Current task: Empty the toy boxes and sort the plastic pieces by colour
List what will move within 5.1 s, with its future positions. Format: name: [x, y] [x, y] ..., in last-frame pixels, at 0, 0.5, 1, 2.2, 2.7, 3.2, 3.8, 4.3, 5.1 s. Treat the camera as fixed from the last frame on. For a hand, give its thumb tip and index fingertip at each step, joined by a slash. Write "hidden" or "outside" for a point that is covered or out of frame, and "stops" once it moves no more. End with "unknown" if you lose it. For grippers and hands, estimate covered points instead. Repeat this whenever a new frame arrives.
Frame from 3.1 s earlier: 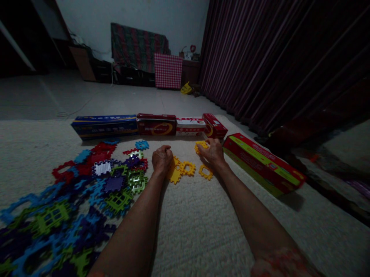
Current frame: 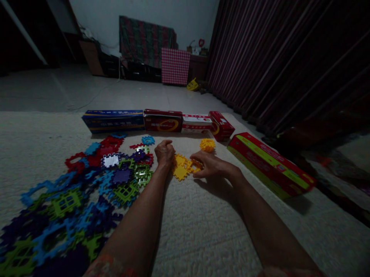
yellow frame tile: [195, 165] [205, 163] hidden [207, 144] hidden hidden hidden hidden hidden
yellow frame tile: hidden [193, 166] [193, 166] [193, 166] [202, 159] [211, 152] [211, 152] [210, 150] hidden
right hand: [195, 173]/[189, 161] [206, 171]/[197, 158] unknown

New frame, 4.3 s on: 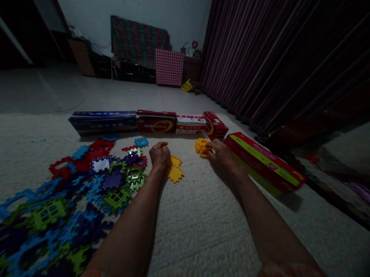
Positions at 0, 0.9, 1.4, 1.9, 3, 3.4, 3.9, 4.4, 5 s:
solid yellow square tile: [175, 175] [175, 175] [176, 168] [191, 164] [205, 151] hidden hidden hidden hidden
solid yellow square tile: [175, 162] [175, 162] [175, 162] [175, 162] [175, 162] [175, 162] [177, 161] [184, 163] [206, 150]
right hand: [208, 151]/[204, 150] [182, 171]/[182, 166] [178, 173]/[178, 175] [193, 169]/[189, 159] [208, 157]/[201, 145] [191, 160]/[185, 154] [183, 160]/[179, 163] [189, 169]/[183, 164] [209, 161]/[205, 142]

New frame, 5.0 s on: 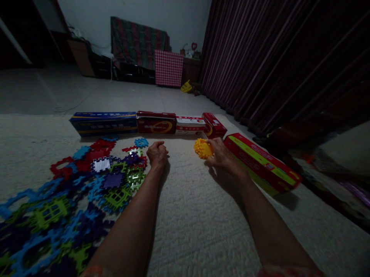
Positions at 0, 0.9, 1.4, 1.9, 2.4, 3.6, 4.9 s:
green lattice tile: hidden hidden hidden hidden [136, 179] [136, 182] [161, 173]
left hand: [162, 148]/[164, 142] [162, 147]/[165, 142] [163, 148]/[166, 143] [156, 168]/[164, 161] [109, 177]/[121, 165] [120, 177]/[130, 164] [117, 175]/[128, 165]
right hand: [208, 161]/[204, 143] [190, 165]/[183, 163] [186, 164]/[182, 165] [181, 172]/[174, 168] [146, 173]/[144, 168] [141, 173]/[144, 171] [136, 192]/[129, 179]

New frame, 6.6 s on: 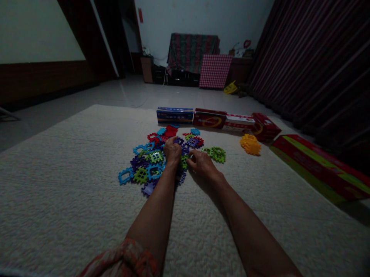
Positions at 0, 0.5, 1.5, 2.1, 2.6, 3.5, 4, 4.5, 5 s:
green lattice tile: [185, 162] [197, 154] [217, 154] hidden hidden hidden hidden hidden hidden
solid green square tile: hidden hidden hidden hidden hidden [174, 174] [185, 164] [190, 167] [213, 160]
green window tile: [156, 156] [156, 156] [156, 156] [158, 157] [164, 154] [172, 150] hidden hidden hidden
left hand: [174, 144]/[178, 137] [175, 145]/[179, 139] [178, 141]/[185, 136] [157, 157]/[161, 150] [161, 157]/[169, 149] [170, 148]/[173, 144] [182, 154]/[187, 152] [187, 158]/[193, 156] [145, 145]/[149, 140]
right hand: [188, 160]/[186, 157] [202, 152]/[199, 151] [195, 158]/[190, 156] [176, 185]/[169, 176] [174, 187]/[170, 183] [184, 178]/[178, 178] [193, 162]/[191, 161] [193, 164]/[192, 160] [217, 157]/[216, 153]

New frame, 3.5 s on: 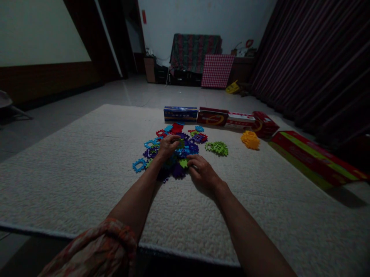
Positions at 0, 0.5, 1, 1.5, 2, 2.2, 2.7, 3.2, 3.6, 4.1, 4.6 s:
solid green square tile: [184, 163] [193, 154] [197, 157] [217, 152] [223, 156] [225, 160] [225, 160] [225, 160] hidden hidden hidden
green cut-out tile: hidden hidden hidden hidden hidden hidden [168, 139] [187, 155] [221, 154] [222, 157] hidden
left hand: [178, 142]/[181, 139] [189, 147]/[193, 146] [194, 150]/[199, 149] [156, 140]/[158, 136] [155, 147]/[156, 144] [154, 145]/[155, 142] [168, 140]/[168, 139] [184, 156]/[187, 154] [170, 139]/[172, 138] [169, 154]/[174, 147] [168, 145]/[170, 137]
right hand: [191, 167]/[187, 167] [199, 154]/[198, 154] [199, 156]/[198, 153] [220, 150]/[219, 147] [223, 152]/[223, 147] [203, 158]/[199, 153] [183, 171]/[177, 167] [190, 158]/[190, 155] [221, 151]/[220, 148] [192, 162]/[189, 156] [177, 168]/[173, 165]

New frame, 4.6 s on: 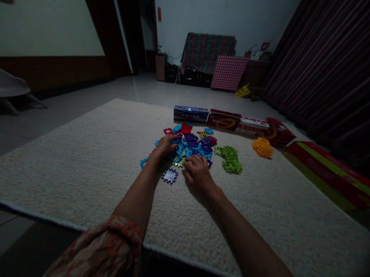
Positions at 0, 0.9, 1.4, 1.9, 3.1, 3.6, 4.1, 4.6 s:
green toothed tile: [179, 163] [194, 160] [229, 163] hidden hidden hidden hidden hidden
green four-hole tile: [161, 164] [161, 164] [161, 164] [161, 164] [165, 163] [198, 163] [216, 158] [228, 157]
left hand: [176, 145]/[179, 137] [176, 147]/[179, 140] [176, 146]/[179, 141] [169, 142]/[173, 138] [165, 160]/[164, 159] [203, 157]/[201, 157] [211, 150]/[210, 153] [194, 149]/[196, 146]
right hand: [185, 170]/[181, 166] [200, 166]/[195, 165] [233, 160]/[230, 155] [208, 166]/[203, 161] [205, 168]/[202, 164] [202, 168]/[204, 156] [213, 165]/[218, 153] [226, 161]/[233, 151]

